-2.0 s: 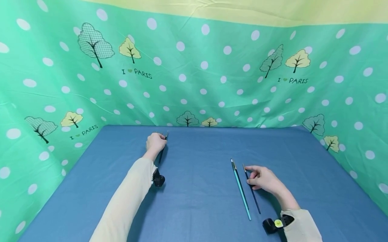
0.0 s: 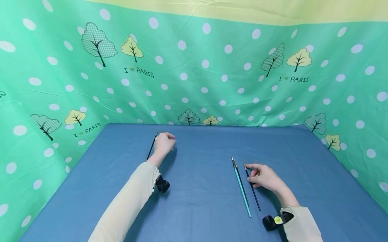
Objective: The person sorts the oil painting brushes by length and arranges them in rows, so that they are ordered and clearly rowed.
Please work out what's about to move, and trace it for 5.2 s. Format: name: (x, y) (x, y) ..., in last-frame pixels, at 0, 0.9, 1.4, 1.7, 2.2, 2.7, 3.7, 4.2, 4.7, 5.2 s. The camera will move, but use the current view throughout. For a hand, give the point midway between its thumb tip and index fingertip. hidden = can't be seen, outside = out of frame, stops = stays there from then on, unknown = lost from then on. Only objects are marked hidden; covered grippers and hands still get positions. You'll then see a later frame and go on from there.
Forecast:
long teal paintbrush: (242, 188) (242, 188) (242, 188) (242, 188) (242, 188) (238, 186) (228, 183) (221, 184) (207, 183) (192, 185)
left hand: (172, 140) (212, 157) (231, 170) (234, 172) (236, 172) (233, 171) (230, 169) (225, 169) (210, 168) (194, 169)

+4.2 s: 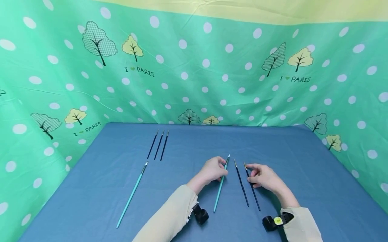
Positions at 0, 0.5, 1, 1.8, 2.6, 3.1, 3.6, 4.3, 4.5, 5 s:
long teal paintbrush: (221, 184) (207, 183) (192, 185) (164, 187) (141, 193) stops
left hand: (225, 169) (210, 167) (195, 168) (167, 171) (145, 176) (144, 178) (145, 179) (145, 177) (150, 173) (183, 170)

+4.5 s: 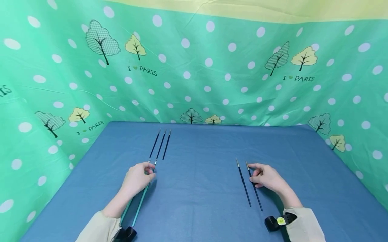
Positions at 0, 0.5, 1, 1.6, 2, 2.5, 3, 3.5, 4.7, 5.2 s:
short dark blue paintbrush: (244, 183) (244, 183) (244, 183) (244, 183) (243, 183) (244, 183) (234, 181) (231, 177) (204, 160) (187, 152)
left hand: (152, 172) (185, 170) (213, 171) (235, 173) (240, 171) (242, 172) (238, 174) (234, 171) (207, 150) (188, 142)

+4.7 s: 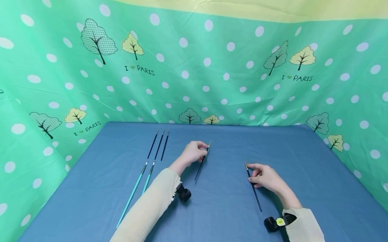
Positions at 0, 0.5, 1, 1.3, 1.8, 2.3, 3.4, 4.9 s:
short dark blue paintbrush: (202, 161) (186, 153) (176, 148) (172, 147) stops
short dark blue paintbrush: (253, 187) (253, 187) (253, 187) (253, 187) (253, 187) (253, 187) (253, 186) (212, 163)
left hand: (206, 151) (187, 143) (176, 138) (173, 137) (171, 137) stops
right hand: (246, 173) (246, 173) (246, 173) (246, 173) (246, 173) (246, 173) (246, 176) (208, 155)

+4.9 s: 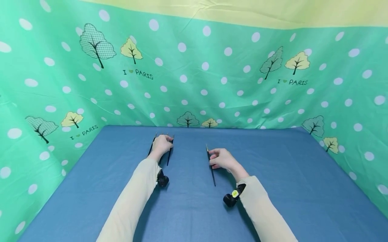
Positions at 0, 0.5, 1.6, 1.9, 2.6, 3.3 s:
short dark blue paintbrush: (211, 165) (197, 157) (180, 149) stops
left hand: (170, 143) (170, 143) (169, 143) (169, 143) (169, 143) (157, 138)
right hand: (207, 158) (194, 152) (177, 143) (175, 144) (176, 145) (187, 145)

